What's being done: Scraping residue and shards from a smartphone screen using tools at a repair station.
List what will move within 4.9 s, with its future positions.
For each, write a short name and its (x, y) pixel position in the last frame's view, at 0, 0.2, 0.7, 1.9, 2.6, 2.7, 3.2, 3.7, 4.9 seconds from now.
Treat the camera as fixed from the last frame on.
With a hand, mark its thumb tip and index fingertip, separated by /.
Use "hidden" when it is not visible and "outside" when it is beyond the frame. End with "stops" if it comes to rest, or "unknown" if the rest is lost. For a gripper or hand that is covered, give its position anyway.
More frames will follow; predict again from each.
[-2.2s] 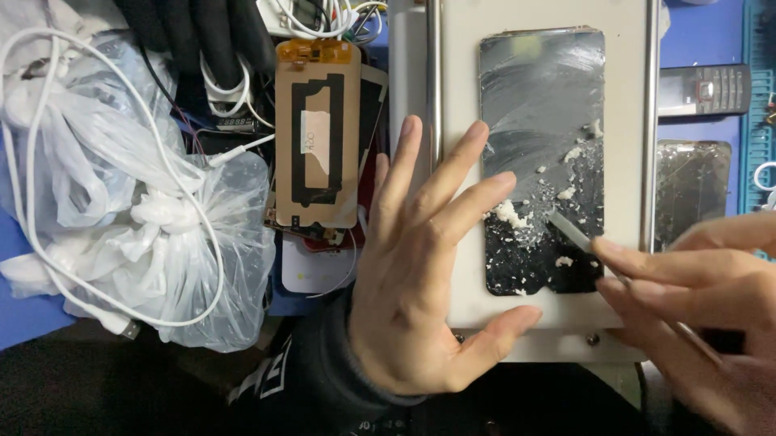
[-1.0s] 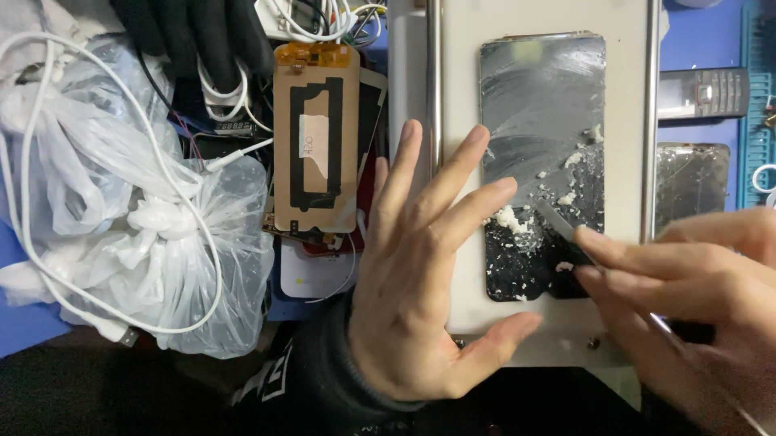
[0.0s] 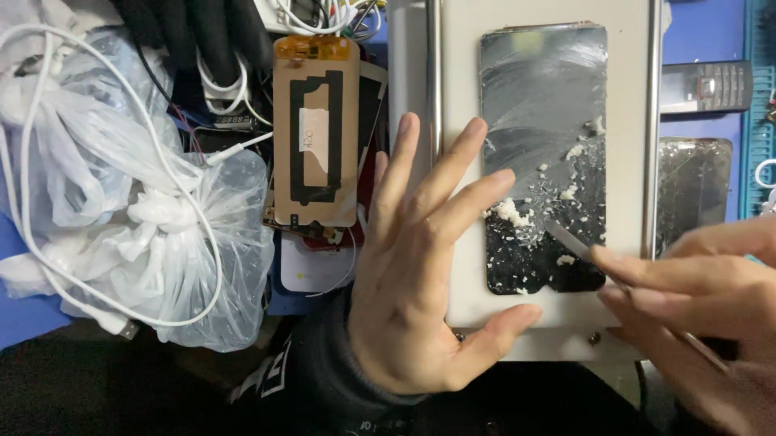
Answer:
thin metal scraper tool: (674, 331) (648, 318) (649, 329) (618, 362) (625, 408) (605, 367) (609, 377) (668, 425) (623, 395)
left hand: (529, 308)/(494, 176) (527, 304)/(486, 177) (529, 306)/(493, 179) (525, 323)/(491, 199) (520, 321)/(487, 201) (521, 319)/(489, 199) (520, 316)/(486, 197) (538, 318)/(508, 194) (567, 381)/(501, 194)
right hand: (620, 297)/(606, 260) (613, 300)/(597, 273) (586, 282)/(608, 278) (561, 293)/(576, 303) (544, 307)/(566, 315) (547, 310)/(568, 319) (553, 318)/(564, 320) (610, 357)/(648, 375) (574, 356)/(603, 354)

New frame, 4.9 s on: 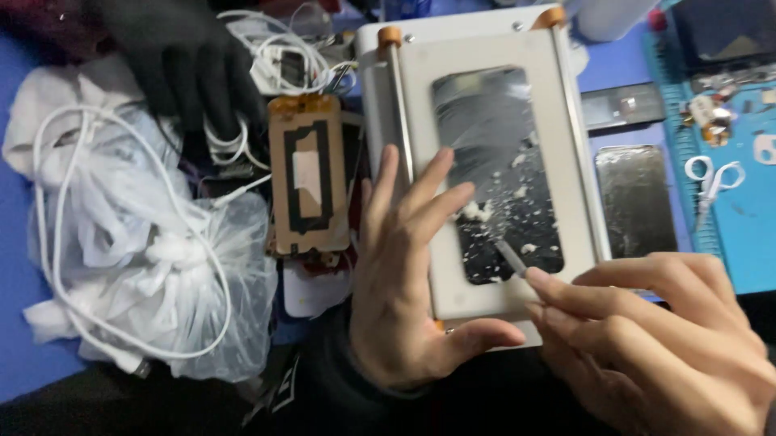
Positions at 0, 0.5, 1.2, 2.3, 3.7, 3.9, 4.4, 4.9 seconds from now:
thin metal scraper tool: (570, 343) (554, 317) (565, 332) (565, 317) (579, 336) (568, 325) (568, 319) (553, 314)
left hand: (521, 333)/(451, 194) (489, 290)/(442, 201) stops
right hand: (530, 320)/(549, 311) (508, 272)/(516, 265) (519, 305)/(522, 297) (516, 289)/(531, 287) (527, 302)/(544, 304) (521, 294)/(527, 286) (519, 292)/(522, 279) (504, 293)/(510, 283)

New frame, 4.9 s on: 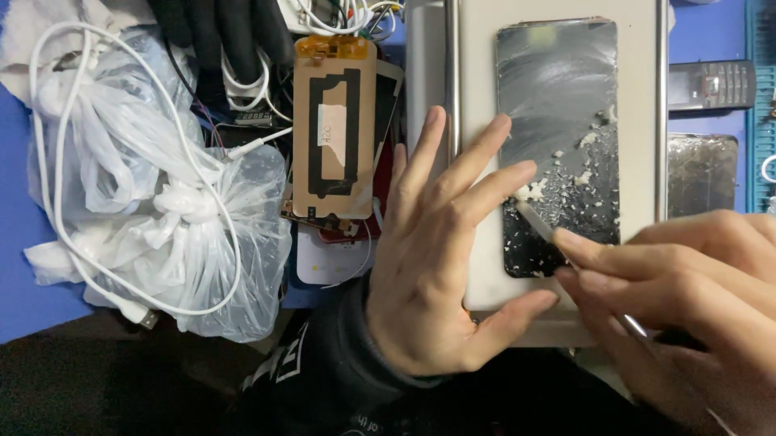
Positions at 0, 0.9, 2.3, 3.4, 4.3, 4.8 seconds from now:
thin metal scraper tool: (632, 325) (612, 337) (610, 334) (611, 343) (616, 317) (648, 351)
left hand: (549, 291)/(519, 167) (565, 338)/(499, 173) (569, 348)/(489, 167) (569, 341)/(485, 179) (575, 346)/(486, 175) (580, 347)/(492, 161)
right hand: (565, 289)/(582, 281) (552, 290)/(576, 290) (547, 299)/(572, 282) (544, 306)/(573, 296) (560, 267)/(580, 266) (586, 303)/(611, 313)

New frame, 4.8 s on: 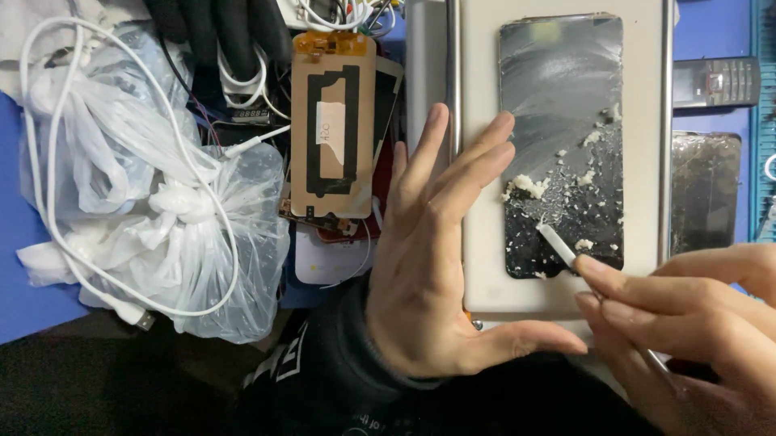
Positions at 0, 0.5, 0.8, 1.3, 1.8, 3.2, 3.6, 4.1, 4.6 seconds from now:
thin metal scraper tool: (645, 352) (632, 330) (634, 333) (624, 330) (618, 323) (635, 326) (670, 350) (646, 325) (695, 345)
left hand: (578, 347)/(490, 161) (572, 347)/(487, 166) (573, 344)/(488, 165) (572, 340)/(487, 163) (563, 346)/(482, 177) (566, 348)/(484, 176) (577, 346)/(488, 166) (578, 347)/(487, 175) (584, 351)/(493, 175)
right hand: (584, 303)/(609, 314) (564, 285)/(591, 287) (564, 284)/(594, 290) (556, 290)/(584, 284) (560, 279)/(582, 274) (572, 281)/(595, 281) (607, 305)/(628, 310) (576, 285)/(610, 286) (618, 305)/(650, 299)

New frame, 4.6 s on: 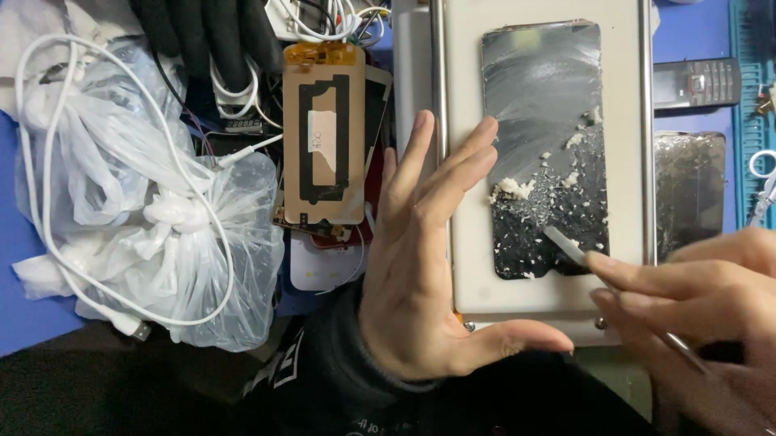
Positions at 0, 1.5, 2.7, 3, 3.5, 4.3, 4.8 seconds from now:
thin metal scraper tool: (673, 339) (646, 351) (643, 327) (637, 328) (643, 342) (635, 344) (648, 330)
left hand: (563, 348)/(467, 181) (568, 340)/(480, 157) (561, 337)/(471, 168) (556, 334)/(466, 178) (556, 334)/(468, 173) stops
right hand: (600, 303)/(628, 296) (597, 321)/(619, 313) (573, 285)/(608, 287) (579, 281)/(602, 287) (584, 295)/(602, 301) (584, 290)/(600, 302) (593, 285)/(608, 286)

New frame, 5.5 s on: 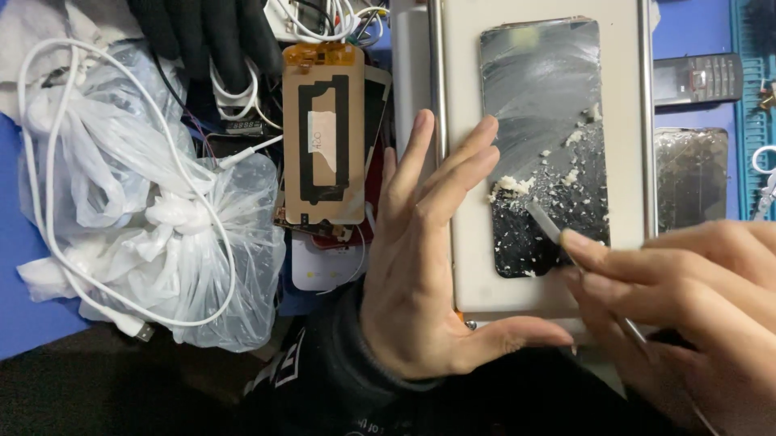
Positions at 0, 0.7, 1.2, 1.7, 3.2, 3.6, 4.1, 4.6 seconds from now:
thin metal scraper tool: (630, 328) (651, 335) (638, 327) (636, 319) (666, 333) (645, 329) (664, 336) (648, 313)
right hand: (573, 290)/(592, 285) (591, 292)/(613, 295) (574, 281)/(595, 290) (567, 275)/(591, 276) (573, 269)/(597, 264) (567, 279)/(598, 287) (558, 263)/(591, 261) (567, 268)/(609, 270)

